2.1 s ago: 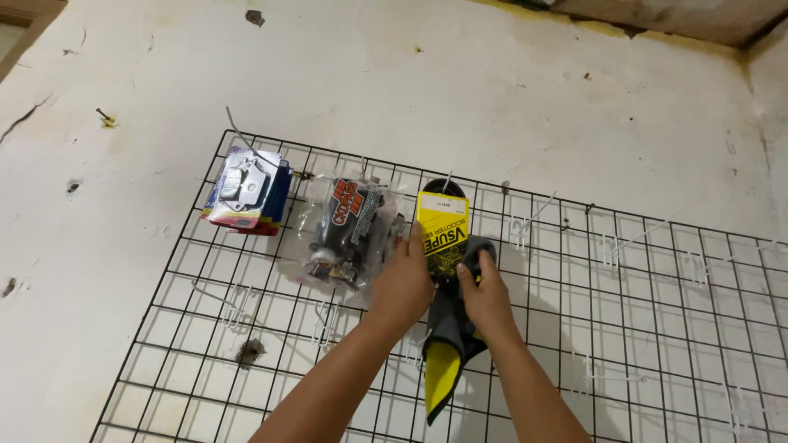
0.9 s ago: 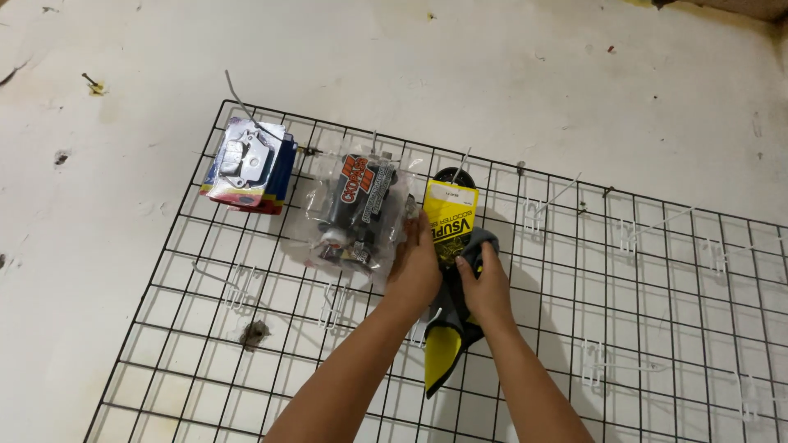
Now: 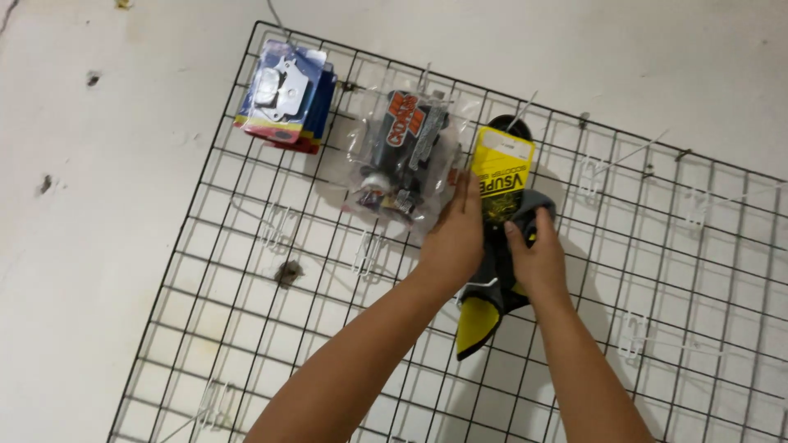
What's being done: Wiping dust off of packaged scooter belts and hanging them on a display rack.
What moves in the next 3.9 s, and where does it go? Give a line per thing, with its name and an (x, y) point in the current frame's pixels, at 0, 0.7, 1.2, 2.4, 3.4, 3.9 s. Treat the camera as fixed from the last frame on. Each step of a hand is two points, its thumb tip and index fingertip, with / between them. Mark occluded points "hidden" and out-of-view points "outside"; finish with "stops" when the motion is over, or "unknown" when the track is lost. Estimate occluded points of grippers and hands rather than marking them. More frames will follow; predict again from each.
scooter belt in yellow sleeve: (500, 172) (408, 207) hidden hidden hidden hidden
gray and yellow cleaning cloth: (492, 277) outside hidden outside hidden hidden
left hand: (474, 231)/(470, 174) (318, 365)/(332, 316) outside outside outside unknown
right hand: (509, 223)/(530, 211) (679, 377)/(668, 384) unknown

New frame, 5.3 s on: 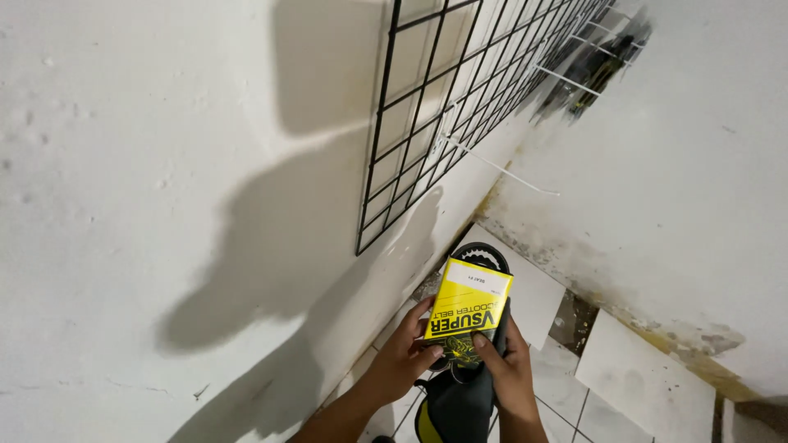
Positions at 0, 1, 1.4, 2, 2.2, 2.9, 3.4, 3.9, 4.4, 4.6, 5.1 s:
scooter belt in yellow sleeve: (468, 308) (449, 308) (461, 290) (454, 287) (453, 281) (453, 266) (447, 266) (443, 253) (461, 280) (461, 285) (464, 275)
gray and yellow cleaning cloth: (458, 402) (446, 363) (453, 340) (459, 311) (434, 345) (440, 325) (435, 331) (442, 322) (464, 312) (469, 319) (446, 334)
left hand: (437, 356)/(434, 300) (421, 319)/(443, 297) (420, 297)/(455, 292) (426, 302)/(452, 287) (421, 290)/(452, 272) (414, 277)/(454, 269) (406, 271)/(458, 257) (402, 263)/(455, 245) (423, 287)/(454, 283) (426, 288)/(458, 293) (421, 284)/(450, 287)
right hand: (478, 341)/(483, 310) (438, 380)/(443, 357) (440, 356)/(442, 340) (445, 320)/(450, 299) (424, 358)/(428, 339) (433, 344)/(436, 323) (433, 351)/(429, 336) (451, 344)/(441, 335) (467, 300)/(455, 300) (474, 286)/(461, 285) (456, 319)/(444, 320)

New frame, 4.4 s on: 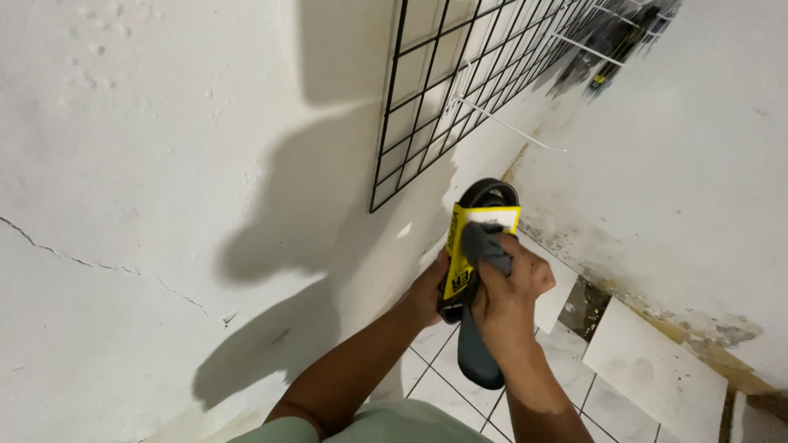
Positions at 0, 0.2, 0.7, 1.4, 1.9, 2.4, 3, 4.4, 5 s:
scooter belt in yellow sleeve: (474, 250) (475, 254) (477, 245) (467, 243) (476, 270) (471, 269) (462, 273) (470, 251) (472, 243)
gray and yellow cleaning cloth: (481, 277) (486, 284) (461, 298) (450, 313) (492, 308) (485, 312) (494, 313) (498, 370) (513, 365)
left hand: (435, 254)/(466, 252) (439, 256)/(471, 262) (433, 251)/(463, 256) (425, 247)/(460, 242) (439, 279)/(468, 274) (431, 275)/(461, 263) (415, 280)/(446, 281) (430, 236)/(490, 226) (434, 229)/(488, 220)
right hand: (485, 264)/(472, 264) (494, 251)/(479, 249) (471, 284)/(459, 284) (465, 330)/(455, 317) (509, 275)/(495, 280) (512, 277)/(496, 284) (524, 280)/(506, 288) (532, 362)/(514, 344) (513, 346)/(517, 327)

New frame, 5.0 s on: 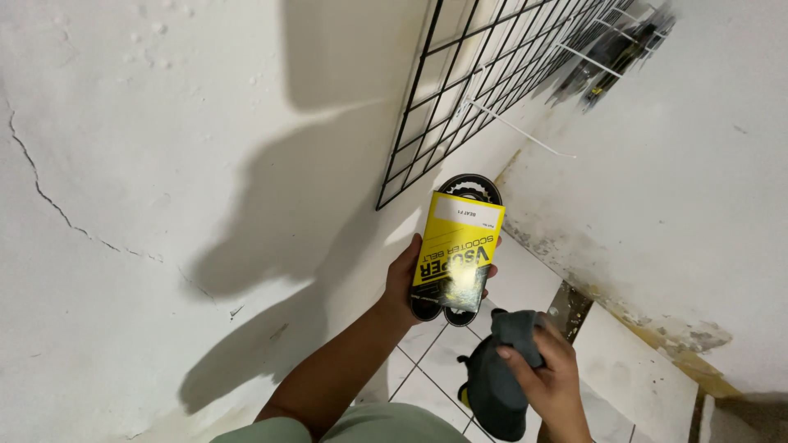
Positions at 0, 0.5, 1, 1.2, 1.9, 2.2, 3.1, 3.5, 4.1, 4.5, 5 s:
scooter belt in yellow sleeve: (458, 249) (472, 254) (483, 259) (478, 252) (465, 249) (456, 265) (469, 279) (468, 252) (459, 268) (455, 252) (453, 269)
gray and yellow cleaning cloth: (501, 373) (486, 345) (464, 337) (474, 340) (463, 339) (535, 314) (486, 261) (466, 286) (458, 272) (458, 281) (451, 357)
left hand: (418, 235)/(475, 224) (432, 240)/(479, 237) (443, 254)/(477, 254) (433, 252)/(462, 256) (423, 241)/(472, 233) (417, 251)/(471, 238) (434, 267)/(464, 279) (422, 254)/(455, 263) (413, 267)/(445, 273) (410, 250)/(449, 255) (412, 259)/(453, 262)
right hand: (501, 353)/(506, 333) (497, 340)/(482, 323) (462, 318)/(453, 302) (457, 278)/(451, 285) (491, 327)/(486, 318) (559, 301)/(582, 281) (467, 290)/(472, 275) (440, 322)/(437, 312) (445, 299)/(441, 290) (451, 310)/(450, 306) (470, 331)/(478, 309)

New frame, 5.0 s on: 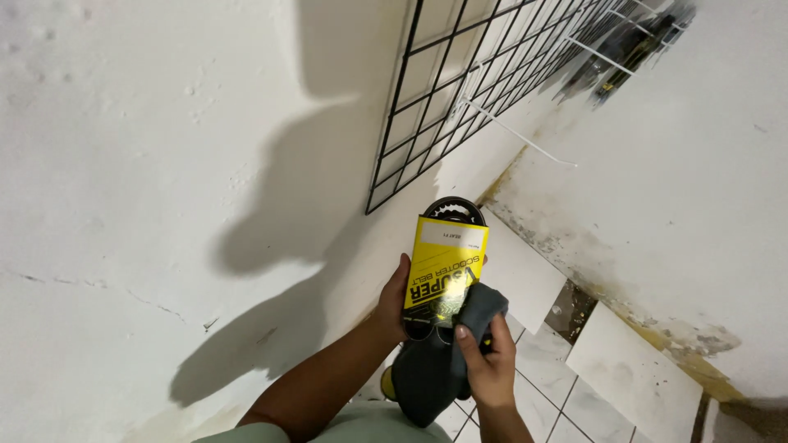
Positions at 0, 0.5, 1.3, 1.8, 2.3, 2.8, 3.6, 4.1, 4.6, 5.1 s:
scooter belt in yellow sleeve: (445, 268) (482, 257) (469, 283) (458, 266) (467, 295) (466, 282) (464, 273) (472, 272) (478, 291) (476, 266)
gray and yellow cleaning cloth: (441, 357) (458, 343) (497, 309) (455, 340) (498, 313) (474, 332) (460, 354) (488, 322) (514, 303) (472, 325)
left hand: (404, 257)/(445, 262) (448, 326)/(440, 259) (435, 334)/(433, 278) (429, 325)/(418, 273) (437, 349)/(427, 296) (435, 338)/(425, 286) (437, 331)/(423, 279) (444, 330)/(432, 276) (444, 342)/(444, 290) (440, 324)/(433, 274)
right hand: (461, 330)/(469, 309) (481, 316)/(501, 296) (513, 271)/(523, 255) (469, 313)/(483, 290) (505, 283)/(517, 266) (482, 302)/(498, 279) (478, 319)/(489, 294) (466, 329)/(505, 294) (510, 281)/(553, 248) (463, 308)/(503, 277)

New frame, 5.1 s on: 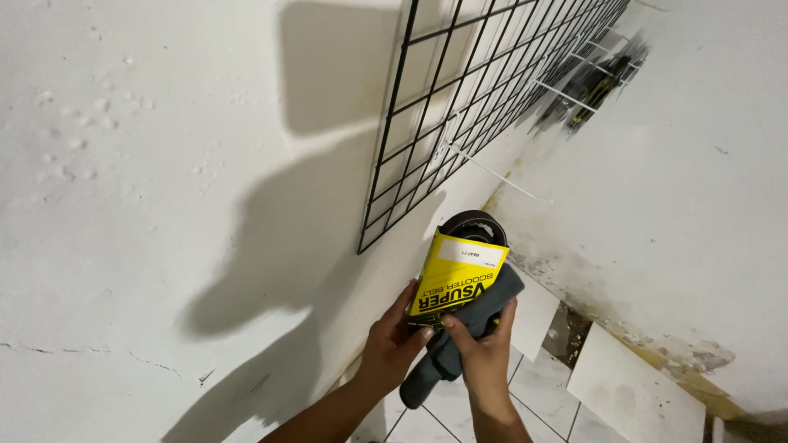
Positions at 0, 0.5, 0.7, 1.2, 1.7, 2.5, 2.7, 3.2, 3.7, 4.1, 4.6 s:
scooter belt in yellow sleeve: (459, 274) (467, 297) (464, 293) (465, 266) (467, 281) (453, 254) (442, 257) (438, 238) (428, 253) (444, 248) (454, 271)
gray and yellow cleaning cloth: (462, 335) (491, 316) (498, 301) (466, 316) (499, 289) (445, 284) (451, 255) (424, 296) (431, 247) (427, 293) (456, 261)
left hand: (428, 338)/(418, 287) (434, 352)/(435, 295) (436, 350)/(434, 296) (436, 329)/(424, 280) (444, 346)/(437, 292) (426, 322)/(416, 272) (428, 324)/(413, 272) (414, 312)/(397, 257) (421, 320)/(403, 271) (418, 320)/(406, 268) (439, 331)/(429, 276)
right hand: (451, 319)/(487, 282) (486, 289)/(525, 255) (495, 272)/(532, 241) (446, 313)/(494, 273) (488, 263)/(531, 226) (431, 317)/(431, 303) (433, 283)/(439, 261) (421, 329)/(424, 322) (430, 269)/(428, 250) (443, 321)/(432, 308) (460, 291)/(453, 268)

